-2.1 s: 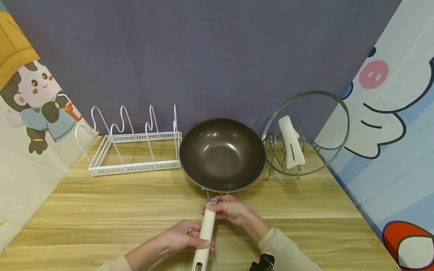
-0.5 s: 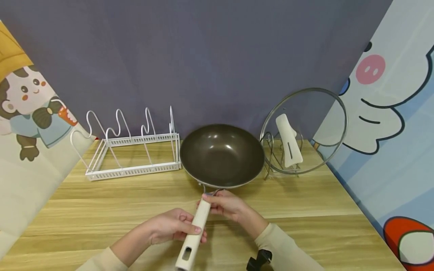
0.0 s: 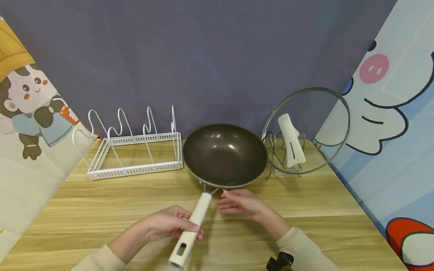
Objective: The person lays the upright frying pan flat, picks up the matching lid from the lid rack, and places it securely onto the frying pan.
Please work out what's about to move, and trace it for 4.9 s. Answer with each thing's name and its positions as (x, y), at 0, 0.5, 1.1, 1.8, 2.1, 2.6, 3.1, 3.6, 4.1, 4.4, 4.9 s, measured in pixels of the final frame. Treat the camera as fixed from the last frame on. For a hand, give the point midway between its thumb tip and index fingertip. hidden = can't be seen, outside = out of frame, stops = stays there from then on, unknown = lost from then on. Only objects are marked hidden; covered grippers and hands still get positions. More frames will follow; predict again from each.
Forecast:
dark frying pan with white handle: (225, 156) (228, 157) (229, 158) (224, 167) (225, 169) (222, 170) (221, 171) (220, 172) (218, 174) stops
left hand: (201, 232) (188, 225) (173, 215) (147, 214) (141, 207) (138, 203) (151, 193) (151, 194) (145, 191) (145, 185) (146, 180)
right hand: (224, 197) (265, 180) (266, 177) (271, 175) (272, 174) (269, 180) (269, 176) (269, 175) (266, 182) (266, 188) (267, 192)

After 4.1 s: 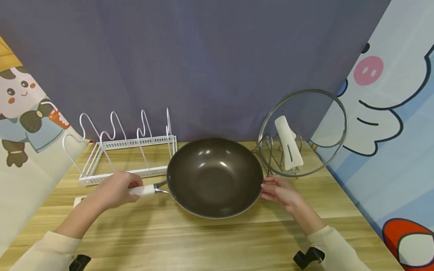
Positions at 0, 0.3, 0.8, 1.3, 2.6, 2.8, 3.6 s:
left hand: (140, 197) (140, 191) (141, 186) (140, 187) (139, 187) (139, 188) (147, 176)
right hand: (263, 185) (264, 191) (264, 195) (263, 196) (275, 184) (278, 179) (294, 156)

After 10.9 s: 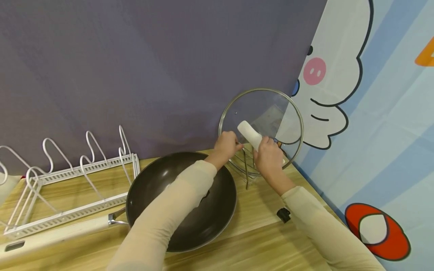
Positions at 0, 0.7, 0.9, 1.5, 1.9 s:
glass lid with white handle: (261, 132) (261, 132) (261, 132) (260, 131) (267, 124)
right hand: (263, 147) (262, 145) (262, 145) (264, 145) (274, 139)

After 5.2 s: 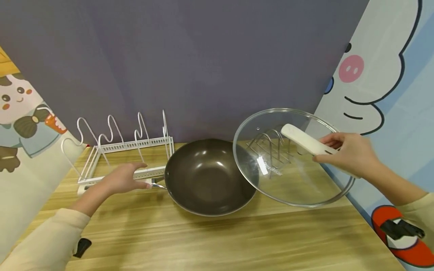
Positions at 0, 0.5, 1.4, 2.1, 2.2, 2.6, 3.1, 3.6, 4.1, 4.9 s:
glass lid with white handle: (294, 157) (283, 156) (252, 157) (243, 160) (243, 160) (242, 162) (241, 165) (240, 164) (237, 165) (234, 166)
left hand: (149, 177) (140, 187) (135, 188) stops
right hand: (320, 152) (308, 152) (275, 151) (265, 153) (264, 153) (263, 155) (261, 157) (260, 157) (257, 158) (254, 159)

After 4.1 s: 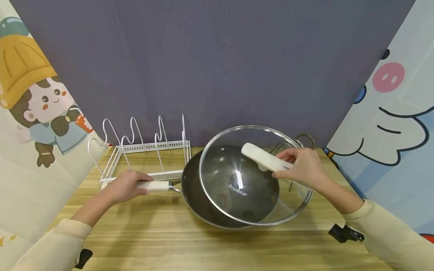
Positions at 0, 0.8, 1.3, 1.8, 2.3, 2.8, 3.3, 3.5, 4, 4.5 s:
glass lid with white handle: (256, 175) (252, 176) (250, 177) (247, 178) (242, 180) (239, 182) (237, 183) (236, 184) (233, 184) (232, 183)
right hand: (278, 169) (273, 169) (270, 170) (268, 172) (262, 173) (259, 174) (257, 175) (256, 176) (254, 177) (252, 175)

